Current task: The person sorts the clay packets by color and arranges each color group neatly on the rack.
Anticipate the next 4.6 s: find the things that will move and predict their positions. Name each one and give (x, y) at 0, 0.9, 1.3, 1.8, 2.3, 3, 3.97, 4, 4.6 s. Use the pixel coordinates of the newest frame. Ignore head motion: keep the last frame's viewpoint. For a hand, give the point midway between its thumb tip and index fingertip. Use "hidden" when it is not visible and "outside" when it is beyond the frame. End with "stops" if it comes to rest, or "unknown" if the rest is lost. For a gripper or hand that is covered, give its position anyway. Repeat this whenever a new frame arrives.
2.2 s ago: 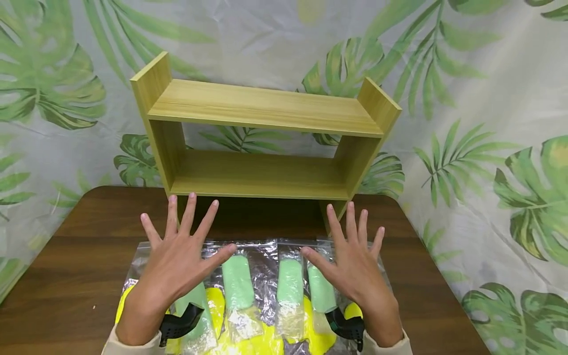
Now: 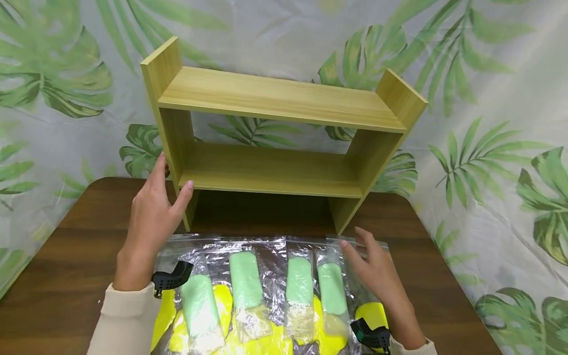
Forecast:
green clay packet: (332, 291) (332, 291) (332, 291) (332, 290) (332, 290) (335, 283) (337, 272) (337, 272) (339, 263)
right hand: (351, 234) (342, 247) (341, 253) (337, 271) (337, 275) (339, 267) (340, 252) (340, 251) (344, 241)

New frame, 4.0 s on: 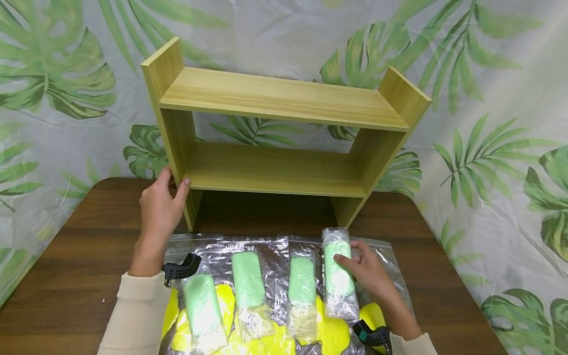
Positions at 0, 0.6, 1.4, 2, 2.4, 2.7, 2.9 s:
green clay packet: (339, 272) (341, 264) (353, 234) (373, 196) (380, 155) (370, 123) (363, 107)
right hand: (343, 251) (346, 242) (360, 209) (382, 170) (389, 128) (380, 96) (373, 84)

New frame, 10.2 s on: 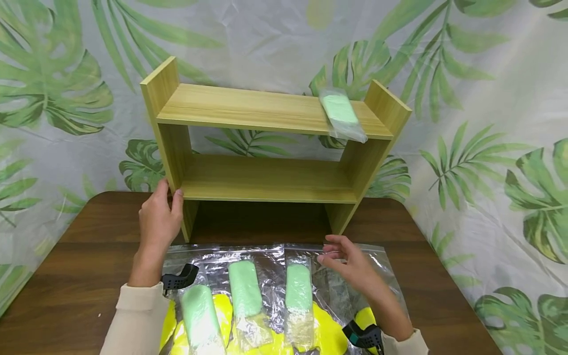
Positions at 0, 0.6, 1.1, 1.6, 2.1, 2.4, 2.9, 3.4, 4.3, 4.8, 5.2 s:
green clay packet: (298, 295) (298, 295) (298, 295) (299, 295) (299, 294) (300, 291) (301, 288) (302, 282) (300, 274) (302, 270) (305, 264)
right hand: (325, 246) (317, 259) (312, 268) (311, 273) (311, 277) (312, 273) (312, 268) (313, 261) (309, 259) (311, 256) (316, 248)

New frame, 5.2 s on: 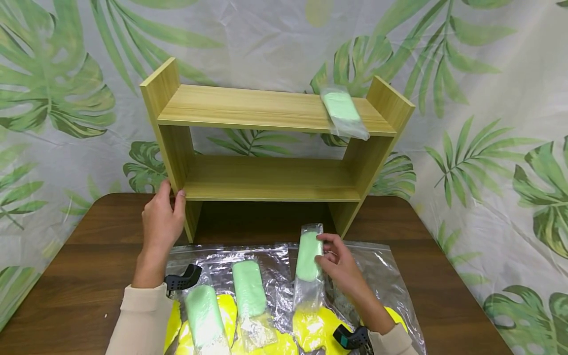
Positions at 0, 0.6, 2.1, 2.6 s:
green clay packet: (309, 263) (312, 257) (324, 233) (321, 212)
right hand: (320, 247) (323, 239) (339, 211) (335, 189)

